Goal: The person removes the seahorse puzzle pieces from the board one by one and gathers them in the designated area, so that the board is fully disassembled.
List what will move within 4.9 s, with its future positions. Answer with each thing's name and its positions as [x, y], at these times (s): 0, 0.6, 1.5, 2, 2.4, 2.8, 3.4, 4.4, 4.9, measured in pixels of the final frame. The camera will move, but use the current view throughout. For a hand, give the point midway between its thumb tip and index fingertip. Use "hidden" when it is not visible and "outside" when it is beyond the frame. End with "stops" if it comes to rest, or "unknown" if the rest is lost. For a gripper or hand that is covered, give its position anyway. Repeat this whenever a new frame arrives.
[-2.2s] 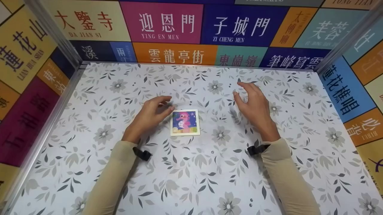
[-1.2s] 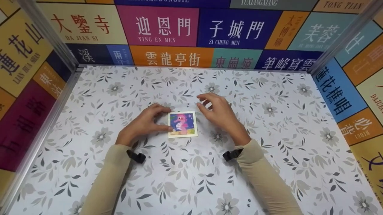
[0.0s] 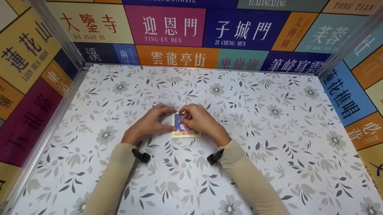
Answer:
blue and green puzzle piece: [178, 118] [178, 118] [178, 117] [179, 118] [178, 116] [178, 115] [178, 116] [192, 112] [206, 112]
right hand: [184, 115] [183, 116] [183, 114] [181, 113] [181, 113] [181, 114] [183, 114] [196, 111] [211, 110]

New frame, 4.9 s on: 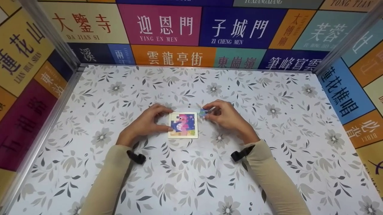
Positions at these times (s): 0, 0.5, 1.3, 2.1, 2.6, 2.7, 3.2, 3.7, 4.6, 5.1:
right hand: [208, 111] [208, 115] [209, 115] [209, 110] [203, 106] [201, 107] [188, 113] [186, 115] stops

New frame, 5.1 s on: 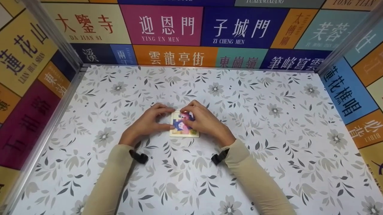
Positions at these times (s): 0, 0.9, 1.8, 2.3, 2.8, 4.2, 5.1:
pink seahorse head puzzle piece: [184, 116] [184, 116] [197, 112] [211, 112] [216, 115] [216, 117] hidden
right hand: [186, 114] [188, 114] [201, 110] [214, 111] [220, 114] [220, 115] [207, 112]

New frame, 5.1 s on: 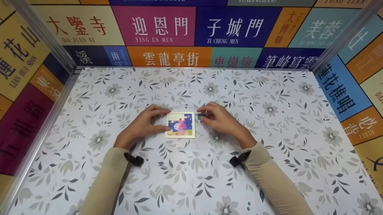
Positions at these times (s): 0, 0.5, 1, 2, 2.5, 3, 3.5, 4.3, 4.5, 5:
dark blue starry puzzle piece: [189, 117] [189, 117] [189, 117] [187, 117] [187, 120] [187, 120] [191, 118] [220, 110] [222, 112] [223, 115]
right hand: [203, 113] [195, 116] [194, 116] [192, 115] [191, 118] [191, 118] [196, 115] [225, 108] [227, 110] [228, 113]

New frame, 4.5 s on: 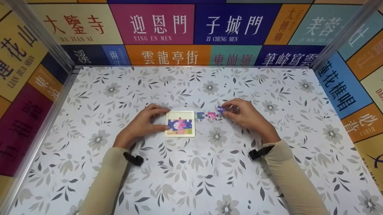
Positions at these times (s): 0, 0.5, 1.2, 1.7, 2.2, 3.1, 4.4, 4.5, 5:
right hand: [227, 108] [228, 111] [227, 113] [217, 108] [194, 113] [176, 120] stops

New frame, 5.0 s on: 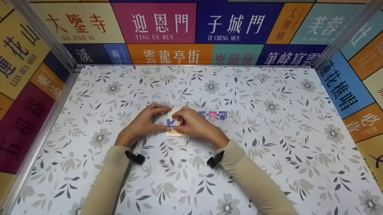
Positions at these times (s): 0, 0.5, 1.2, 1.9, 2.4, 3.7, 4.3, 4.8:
blue and white fin puzzle piece: [172, 123] [171, 124] [173, 121] [191, 116] [203, 116] [202, 122] hidden hidden
right hand: [177, 120] [176, 122] [179, 118] [197, 114] [208, 117] [206, 121] [189, 119] [185, 120]

